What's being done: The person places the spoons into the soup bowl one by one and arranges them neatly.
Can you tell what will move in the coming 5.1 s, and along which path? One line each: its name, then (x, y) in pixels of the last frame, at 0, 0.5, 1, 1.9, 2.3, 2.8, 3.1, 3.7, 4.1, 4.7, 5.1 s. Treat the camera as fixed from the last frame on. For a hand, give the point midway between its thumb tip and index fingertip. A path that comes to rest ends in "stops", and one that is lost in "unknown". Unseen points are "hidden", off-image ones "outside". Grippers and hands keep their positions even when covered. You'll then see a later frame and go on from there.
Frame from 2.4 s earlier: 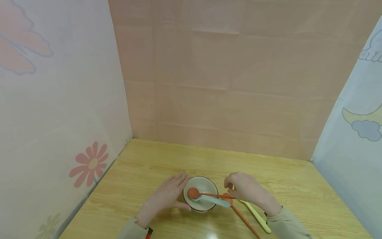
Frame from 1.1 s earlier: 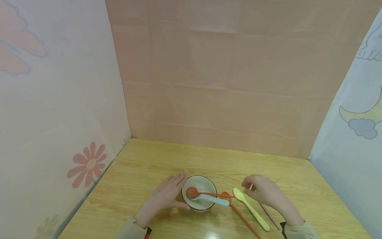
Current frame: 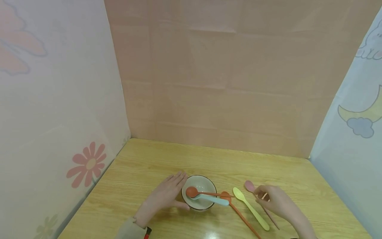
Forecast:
pink long-handled spoon: (260, 202) (260, 202) (260, 202) (260, 202) (260, 202) (260, 202) (260, 202) (260, 201) (260, 201) (260, 197) (261, 193)

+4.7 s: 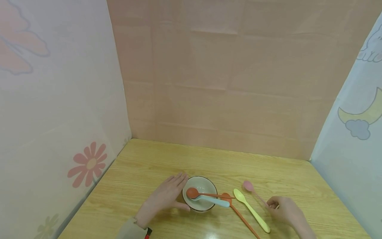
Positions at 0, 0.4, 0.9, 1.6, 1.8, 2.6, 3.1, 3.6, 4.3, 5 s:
pink long-handled spoon: (261, 199) (262, 194) (262, 186) (259, 180) (257, 179) (247, 175) (241, 174) (236, 174) (230, 175) (225, 177)
right hand: (272, 211) (274, 205) (275, 196) (272, 190) (271, 189) (260, 185) (253, 183) (249, 183) (244, 184) (239, 186)

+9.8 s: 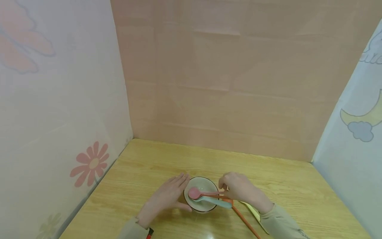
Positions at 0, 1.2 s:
right hand: (227, 195) (243, 194)

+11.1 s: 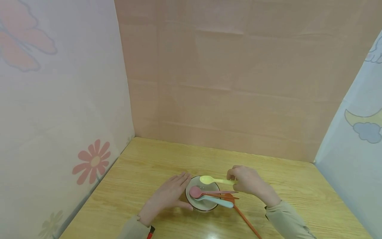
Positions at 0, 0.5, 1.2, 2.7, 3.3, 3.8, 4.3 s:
yellow plastic spoon: hidden (218, 183) (215, 186) (211, 189) stops

